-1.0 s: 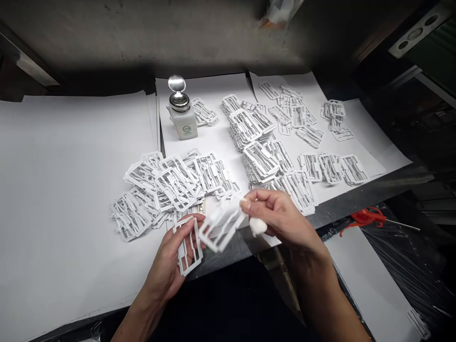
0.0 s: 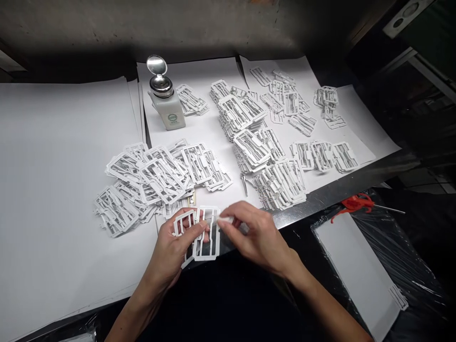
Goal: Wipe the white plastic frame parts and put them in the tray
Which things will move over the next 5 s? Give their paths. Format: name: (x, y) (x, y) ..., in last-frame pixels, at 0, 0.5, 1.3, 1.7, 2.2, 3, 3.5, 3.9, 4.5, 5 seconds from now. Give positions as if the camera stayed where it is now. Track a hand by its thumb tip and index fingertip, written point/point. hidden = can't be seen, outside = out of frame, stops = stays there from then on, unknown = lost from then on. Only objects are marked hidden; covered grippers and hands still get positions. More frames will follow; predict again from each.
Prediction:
small white wiping cloth: (226, 220) (224, 252) (236, 218) (234, 203) (219, 223) (197, 264) (195, 245) (199, 208) (239, 238) (254, 244)
stack of white plastic frames: (185, 237) (185, 234) (200, 236) (199, 240) (200, 237) (197, 232) (197, 232) (198, 238) (194, 235) (188, 243)
white plastic frame: (207, 234) (208, 227) (201, 232) (200, 237) (200, 234) (198, 231) (198, 231) (199, 236) (203, 227) (212, 248)
left hand: (207, 221)/(205, 219) (207, 216)/(203, 214) (193, 207)/(213, 208) (192, 208)/(215, 212) (192, 205)/(207, 204) (189, 205)/(205, 205) (187, 206)/(204, 203) (185, 208)/(202, 200) (183, 207)/(197, 199) (185, 207)/(204, 206)
right hand: (226, 227)/(221, 223) (224, 256)/(217, 257) (228, 224)/(227, 219) (227, 205)/(223, 203) (218, 230)/(212, 227) (204, 264)/(201, 265) (200, 256)/(194, 253) (203, 211)/(196, 207) (215, 240)/(226, 252) (230, 258)/(244, 265)

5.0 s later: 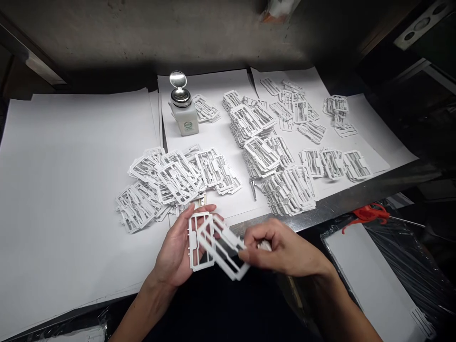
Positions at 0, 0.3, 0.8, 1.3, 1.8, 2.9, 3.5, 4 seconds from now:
small white wiping cloth: (264, 246) (248, 262) (231, 218) (221, 190) (251, 233) (246, 231) (251, 233) (255, 226)
stack of white plastic frames: (201, 241) (211, 260) (199, 249) (195, 246) (195, 241) (193, 239) (190, 235) (189, 236)
white plastic frame: (224, 247) (219, 291) hidden hidden hidden hidden hidden hidden
white plastic frame: hidden hidden (210, 168) (208, 168) (222, 225) (217, 224) (215, 219) (213, 218)
left hand: (198, 207)/(216, 208) (219, 219)/(236, 230) (204, 215)/(221, 218) (199, 217)/(207, 209) (211, 218)/(210, 208) (210, 221)/(204, 211) (208, 219)/(202, 210) (205, 219)/(199, 209)
right hand: (242, 258)/(254, 265) (239, 284)/(252, 284) (219, 185)/(224, 181) (214, 169)/(220, 169) (228, 226)/(237, 229) (239, 231)/(233, 229) (250, 235)/(245, 238) (246, 227)/(242, 231)

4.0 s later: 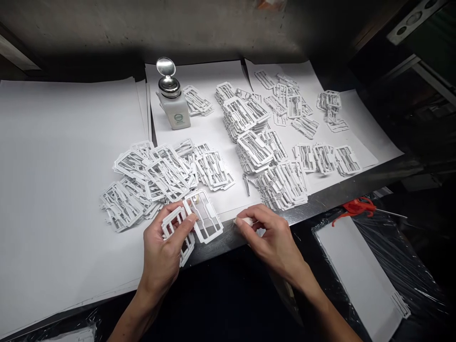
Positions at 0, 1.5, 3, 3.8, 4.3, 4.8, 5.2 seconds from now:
small white wiping cloth: (247, 222) (220, 213) (225, 222) (228, 236) (230, 244) (235, 210) (224, 191)
stack of white plastic frames: (178, 235) (192, 242) (189, 254) (186, 239) stops
white plastic frame: (203, 216) (204, 229) (188, 251) hidden hidden hidden hidden
white plastic frame: hidden hidden hidden (214, 167) (210, 215) (209, 218) (210, 221)
left hand: (195, 217)/(189, 206) (195, 214)/(206, 212) (199, 209)/(221, 221) (198, 219)/(204, 205) (203, 217)/(199, 202) (204, 221)/(198, 208) (204, 224)/(197, 210)
right hand: (237, 224)/(234, 228) (219, 215)/(214, 213) (225, 231)/(207, 224) (224, 178)/(226, 187) (223, 227)/(227, 232) (236, 208)/(233, 204) (220, 194)/(215, 190)

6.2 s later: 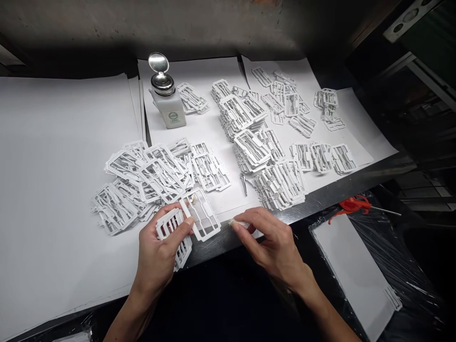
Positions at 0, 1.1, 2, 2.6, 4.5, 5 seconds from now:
small white wiping cloth: (240, 224) (221, 259) (218, 206) (209, 238) hidden hidden
stack of white plastic frames: (174, 238) (189, 245) (187, 246) (189, 241) hidden hidden
white plastic frame: (200, 214) (197, 232) (193, 234) (195, 228) hidden hidden
left hand: (192, 219)/(184, 208) (189, 214)/(202, 209) (183, 215)/(202, 211) (182, 212)/(197, 206) unknown
right hand: (240, 229)/(234, 223) (214, 259)/(217, 259) (221, 207)/(215, 206) (212, 244)/(206, 247) (213, 207)/(214, 193) unknown

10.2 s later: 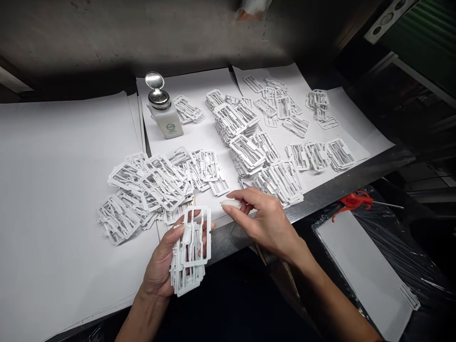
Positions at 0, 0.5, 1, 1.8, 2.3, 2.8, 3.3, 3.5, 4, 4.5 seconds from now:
small white wiping cloth: (231, 203) (215, 243) (197, 257) (205, 252) (210, 249) hidden hidden hidden (197, 236) (195, 251)
stack of white plastic frames: (187, 258) (188, 254) (189, 253) (186, 255) (180, 259) (180, 259) (179, 253) (179, 253) (184, 255) (185, 253)
white plastic frame: (197, 236) (197, 231) (198, 231) (197, 229) (181, 233) (179, 234) (185, 230) (188, 229) (194, 228) (194, 228)
left hand: (188, 227)/(198, 214) (187, 222)/(194, 209) (187, 221)/(194, 209) (184, 223)/(194, 205) (173, 224)/(184, 213) (172, 223)/(187, 216) (174, 221)/(186, 206) (175, 221)/(189, 204) (184, 225)/(189, 207) (187, 227)/(189, 206)
right hand: (228, 208)/(225, 199) (217, 248)/(209, 248) (205, 263)/(197, 262) (215, 247)/(203, 234) (203, 257)/(196, 226) (200, 254)/(185, 238) (209, 242)/(196, 234) (211, 240)/(195, 233) (206, 245)/(195, 235) (200, 257)/(188, 254)

